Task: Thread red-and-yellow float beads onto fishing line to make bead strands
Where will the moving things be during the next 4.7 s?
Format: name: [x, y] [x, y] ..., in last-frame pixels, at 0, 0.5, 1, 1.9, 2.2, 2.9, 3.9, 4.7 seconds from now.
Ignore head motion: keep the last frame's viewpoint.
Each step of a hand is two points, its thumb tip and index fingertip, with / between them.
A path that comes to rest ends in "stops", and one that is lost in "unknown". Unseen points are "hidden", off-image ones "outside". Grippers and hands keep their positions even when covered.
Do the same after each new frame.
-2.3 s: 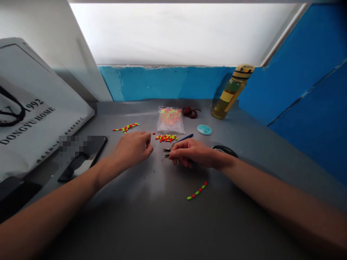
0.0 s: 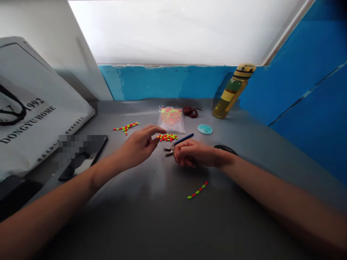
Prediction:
left hand: [159, 140]/[166, 134] [166, 150]/[165, 153] [160, 140]/[157, 143] [146, 139]/[154, 128] [163, 144]/[168, 139] [165, 142]/[164, 145] [169, 145]/[165, 151] [152, 125]/[151, 131]
right hand: [177, 157]/[179, 163] [177, 157]/[178, 162] [176, 155]/[177, 161] [183, 153]/[185, 160] [183, 151]/[185, 158] [181, 150]/[181, 157] [178, 154]/[177, 160] [203, 196]/[199, 194]

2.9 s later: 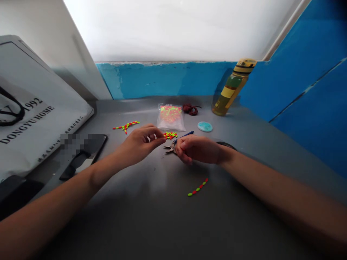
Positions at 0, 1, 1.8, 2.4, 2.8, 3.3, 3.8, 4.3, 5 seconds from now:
thin clear fishing line: [169, 142] [170, 145] [171, 146] [172, 146] [171, 150] [172, 143] [172, 136] [167, 137] [166, 142]
left hand: [165, 139]/[164, 143] [168, 143]/[165, 149] [152, 123]/[150, 129] [171, 147]/[169, 153] [167, 143]/[164, 148] [164, 139]/[162, 143] [167, 139]/[164, 144] [165, 139]/[164, 144] [162, 138]/[161, 144]
right hand: [180, 147]/[181, 154] [177, 151]/[177, 158] [203, 192]/[199, 190] [174, 149]/[164, 138] [182, 156]/[183, 159] [236, 198]/[229, 198] [175, 132]/[179, 144] [178, 132]/[176, 142] [170, 142]/[178, 148]

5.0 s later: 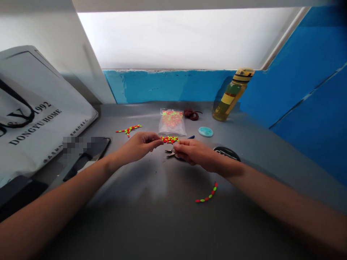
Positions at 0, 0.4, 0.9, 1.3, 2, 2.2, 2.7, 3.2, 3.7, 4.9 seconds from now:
thin clear fishing line: [168, 146] [167, 151] hidden hidden [170, 144] [169, 144] [167, 146] [169, 139] [171, 132] [170, 142]
left hand: [164, 142]/[163, 148] [162, 143]/[160, 148] [152, 132]/[152, 136] [152, 133]/[153, 135] [163, 147]/[166, 145] [158, 140]/[160, 139] [163, 147]/[165, 145] [177, 155]/[186, 168] [163, 132]/[164, 132] [171, 137]/[170, 143]
right hand: [172, 146]/[180, 153] [169, 164]/[178, 167] [174, 177]/[180, 178] unknown

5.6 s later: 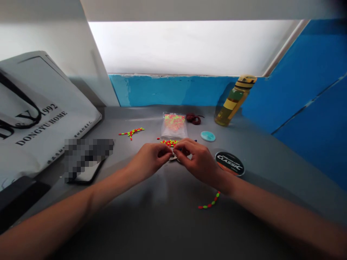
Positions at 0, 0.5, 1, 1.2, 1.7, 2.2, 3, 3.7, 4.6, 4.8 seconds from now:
left hand: [173, 154]/[173, 159] [174, 156]/[174, 160] [173, 144]/[173, 144] [172, 141]/[172, 143] [174, 143]/[173, 144] [174, 146]/[178, 140] [179, 155]/[181, 156] [176, 158]/[174, 167] [178, 156]/[175, 167] [178, 158]/[176, 169]

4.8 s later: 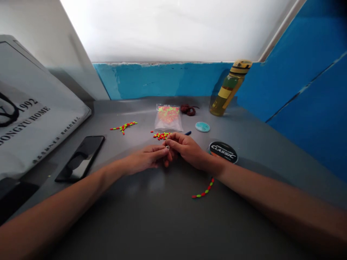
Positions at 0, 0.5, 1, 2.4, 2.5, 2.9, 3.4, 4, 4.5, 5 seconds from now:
left hand: [171, 150]/[170, 161] [171, 151]/[170, 163] [170, 149]/[165, 144] [166, 147]/[167, 147] [166, 146]/[165, 147] [163, 142]/[162, 145] [163, 143]/[161, 146] [165, 144]/[164, 148] [167, 146]/[167, 150] [165, 144]/[164, 147]
right hand: [164, 140]/[166, 144] [166, 144]/[167, 143] [167, 143]/[170, 141] [166, 143]/[168, 142] [167, 143]/[168, 142] [167, 142]/[165, 137] [169, 143]/[167, 143] [170, 142]/[168, 143] [167, 144]/[171, 145] [166, 146]/[165, 143]

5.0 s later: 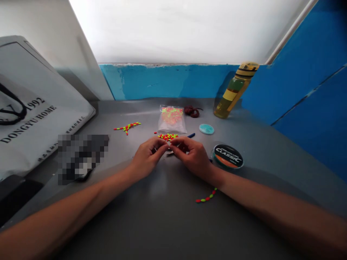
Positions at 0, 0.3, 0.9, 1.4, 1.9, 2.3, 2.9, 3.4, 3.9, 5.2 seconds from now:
left hand: [169, 146]/[168, 149] [169, 146]/[169, 149] [169, 147]/[169, 146] [167, 144]/[166, 146] [167, 145]/[166, 146] [172, 149]/[171, 141] [168, 146]/[170, 147] [170, 147]/[172, 147] [169, 147]/[170, 147] [167, 145]/[166, 146]
right hand: [169, 148]/[169, 145] [169, 147]/[168, 145] [173, 144]/[172, 145] [175, 141]/[175, 141] [178, 139]/[178, 140] [175, 143]/[175, 144] [172, 145]/[172, 145] stops

